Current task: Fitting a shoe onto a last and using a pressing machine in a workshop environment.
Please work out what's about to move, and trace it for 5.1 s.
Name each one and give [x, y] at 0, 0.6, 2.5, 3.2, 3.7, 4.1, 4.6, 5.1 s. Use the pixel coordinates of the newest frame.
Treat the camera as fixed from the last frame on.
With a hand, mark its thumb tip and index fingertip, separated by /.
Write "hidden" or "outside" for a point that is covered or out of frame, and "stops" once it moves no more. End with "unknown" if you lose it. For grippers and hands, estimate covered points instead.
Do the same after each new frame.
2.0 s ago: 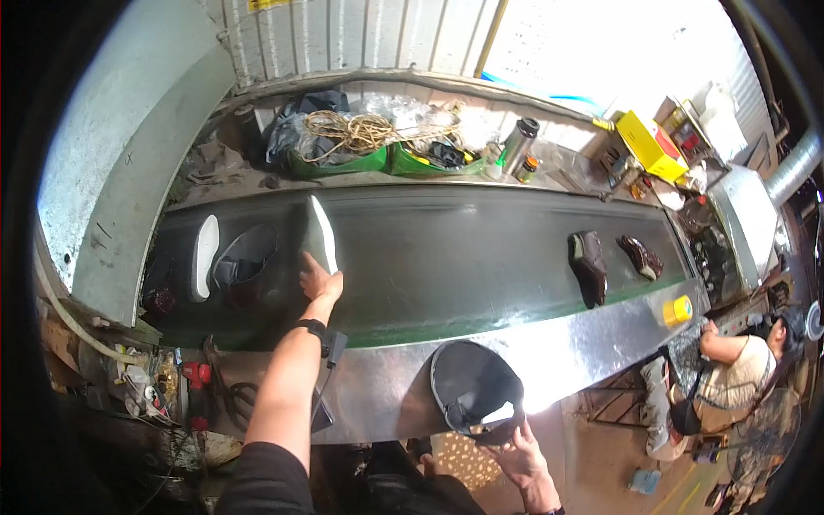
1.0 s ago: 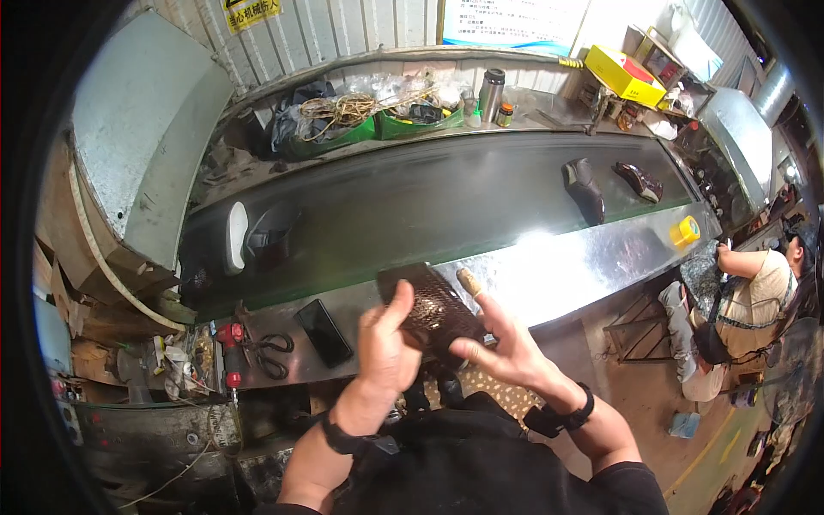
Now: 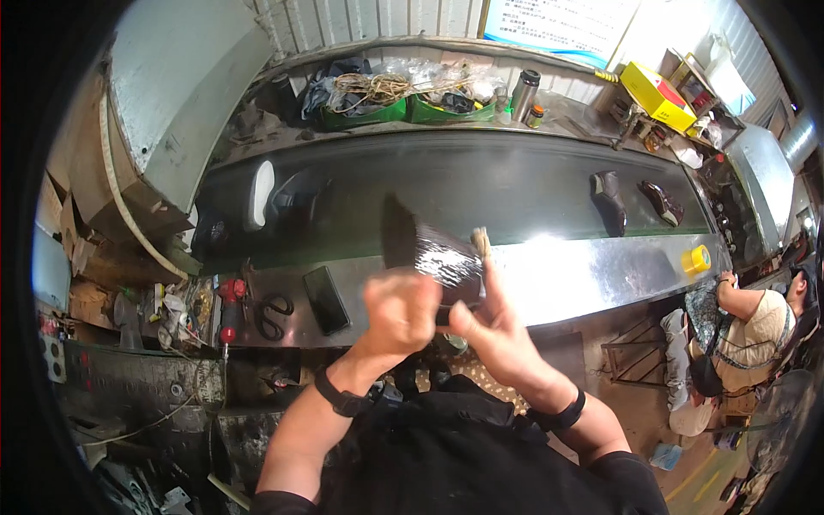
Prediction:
brown textured leather shoe upper: [431, 255] [458, 259] outside outside outside stops
green shoe last with white insole: [447, 322] [449, 310] outside outside outside stops
left hand: [417, 270]/[415, 303] [420, 274]/[417, 271] outside outside outside outside outside outside
right hand: [450, 312]/[479, 243] [520, 306]/[510, 284] [267, 514]/[261, 504] outside/[216, 501] [214, 509]/[214, 502] [216, 509]/[216, 504] [216, 505]/[220, 496] [323, 414]/[326, 417]

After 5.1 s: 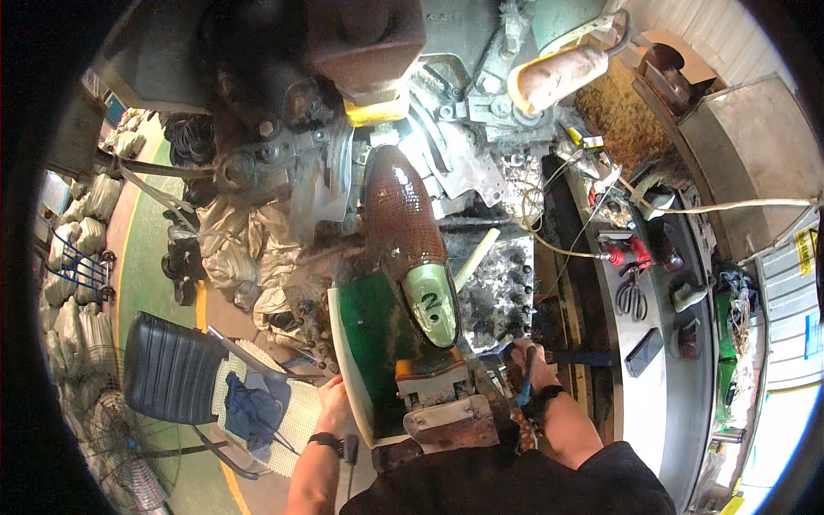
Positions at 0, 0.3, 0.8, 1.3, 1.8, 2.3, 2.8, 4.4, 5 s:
green shoe last with white insole: [429, 300] [429, 300] [429, 300] [429, 300] [411, 259] hidden hidden hidden hidden
brown textured leather shoe upper: [686, 337] [686, 337] [686, 337] [686, 337] [686, 337] [714, 422] [660, 467] [742, 464] [657, 439]
green shoe last with white insole: [688, 297] [688, 297] [688, 297] [688, 297] [688, 297] [688, 297] [689, 324] [679, 471] [614, 460]
left hand: [346, 380]/[347, 376] [331, 377]/[325, 373] [343, 314]/[333, 296] [451, 294]/[392, 241] [384, 265]/[333, 226] [659, 320]/[669, 307] [665, 333]/[684, 318] [718, 441]/[702, 449] [656, 402]/[647, 401]
right hand: [523, 339]/[520, 342] [532, 333]/[534, 337] [550, 372]/[563, 357] [593, 437]/[608, 423] [670, 360]/[670, 373] [662, 443]/[662, 441] [621, 497]/[617, 494] [700, 461]/[711, 460] [594, 468]/[620, 459]

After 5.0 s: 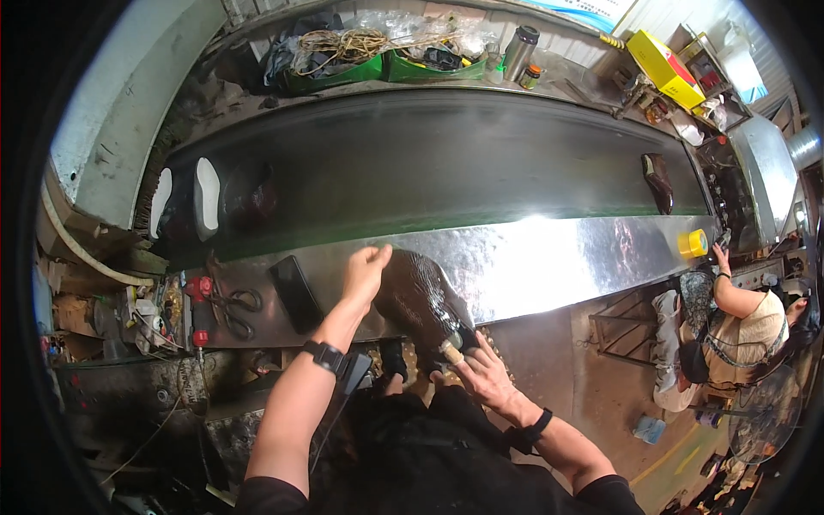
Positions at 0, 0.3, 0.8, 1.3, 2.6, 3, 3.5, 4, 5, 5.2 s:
brown textured leather shoe upper: [422, 299] [420, 298] [416, 303] [320, 412] outside stops
green shoe last with white insole: [451, 345] [449, 335] [445, 338] [379, 466] outside stops
left hand: [387, 248]/[385, 259] [383, 244]/[377, 252] [400, 259]/[378, 263] [266, 367]/[260, 373] outside outside outside outside outside outside
right hand: [453, 375]/[447, 347] [440, 358]/[467, 309] [441, 358]/[453, 321] [344, 390]/[335, 354] outside/[214, 503] outside [220, 508]/[221, 497] [278, 392]/[284, 381] [226, 471]/[215, 452] outside

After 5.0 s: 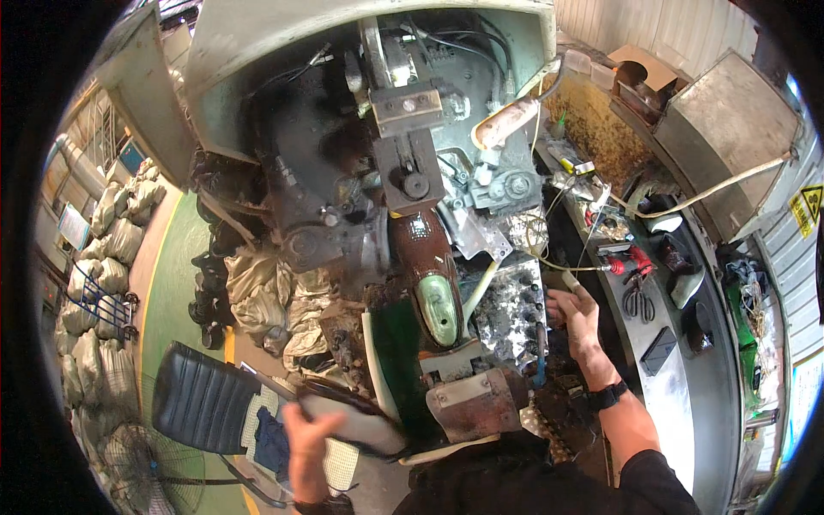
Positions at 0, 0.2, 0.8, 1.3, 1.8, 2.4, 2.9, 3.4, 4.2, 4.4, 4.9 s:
brown textured leather shoe upper: [350, 415] [383, 394] [628, 424] [700, 446] [722, 441] [734, 434] [731, 493] [727, 509] stops
green shoe last with white insole: [354, 425] [382, 418] [627, 442] [696, 454] [718, 442] [730, 434] [729, 493] [727, 506] stops
brown textured leather shoe upper: [422, 251] [422, 251] [422, 251] hidden hidden hidden hidden hidden [697, 391] [710, 394] [707, 440]
green shoe last with white insole: [438, 309] [438, 309] [438, 309] hidden hidden hidden hidden hidden [702, 394] [713, 393] [719, 428]
left hand: [345, 413]/[336, 394] [359, 406]/[361, 367] [645, 406]/[644, 381] [716, 402]/[710, 415] [698, 431]/[700, 424] [698, 431]/[700, 424] [614, 322]/[616, 301] [389, 282]/[361, 260] [643, 356]/[635, 359] [669, 344]/[665, 340] [674, 449]/[706, 424]
right hand: [560, 297]/[562, 283] [507, 351]/[500, 313] [663, 431]/[683, 380] [724, 423]/[721, 405] [734, 431]/[725, 429] [737, 435]/[729, 439] [717, 514]/outside [676, 396]/[687, 384] [721, 399]/[730, 371] [714, 414]/[714, 399] [665, 461]/[705, 444]

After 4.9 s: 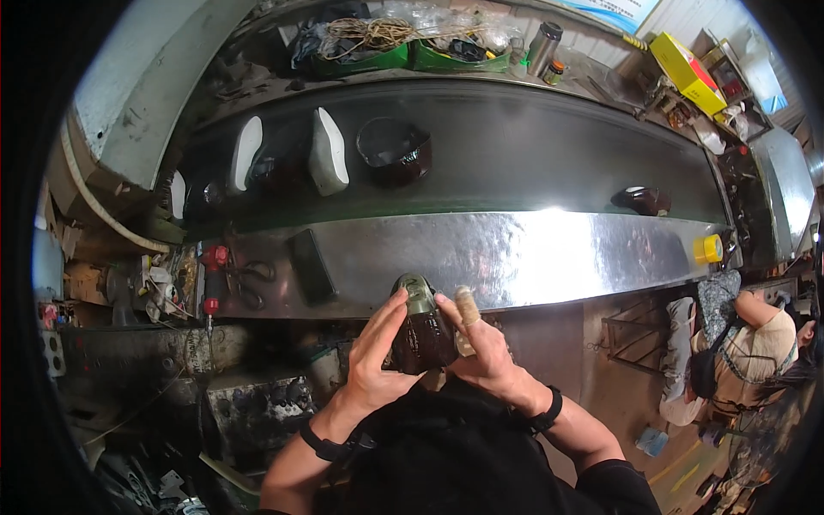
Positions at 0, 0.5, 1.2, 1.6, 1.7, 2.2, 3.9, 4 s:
brown textured leather shoe upper: [420, 337] [430, 340] [562, 177] [606, 169] stops
green shoe last with white insole: [415, 296] [423, 291] [554, 169] [589, 158] stops
brown textured leather shoe upper: [394, 151] [394, 151] [394, 151] [413, 138] [410, 138] [469, 248] [474, 303] [471, 282]
green shoe last with white insole: [328, 152] [328, 152] [328, 152] [328, 152] [328, 152] [351, 138] [482, 368] [480, 356]
left hand: [428, 354]/[402, 300] [422, 333]/[407, 284] [306, 356]/[296, 337] [316, 354]/[305, 338] [317, 342]/[309, 327] [379, 182]/[338, 167] [417, 236]/[447, 254] [401, 228]/[440, 240]
right hand: [451, 352]/[451, 293] [449, 340]/[428, 290] [578, 187]/[562, 186] [453, 165]/[476, 171] [452, 167]/[473, 169] [522, 311]/[514, 295] [475, 273]/[521, 211] [480, 279]/[521, 215]

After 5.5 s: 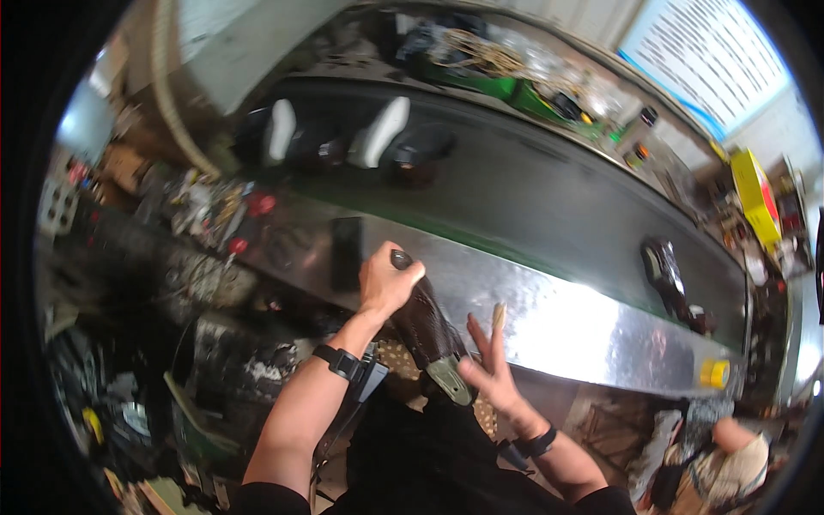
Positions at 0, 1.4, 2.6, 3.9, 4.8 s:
brown textured leather shoe upper: [422, 322] [145, 429] [154, 419] [146, 432] [146, 432]
green shoe last with white insole: [448, 377] [174, 448] [189, 442] [162, 459] [162, 459]
left hand: [419, 265]/[403, 260] [155, 446]/[159, 438] [172, 440]/[173, 428] [163, 458]/[153, 448] [183, 435]/[156, 449]
right hand: [458, 364]/[487, 317] [149, 413]/[164, 397] [161, 412]/[165, 394] [182, 430]/[154, 408] [196, 428]/[201, 423]

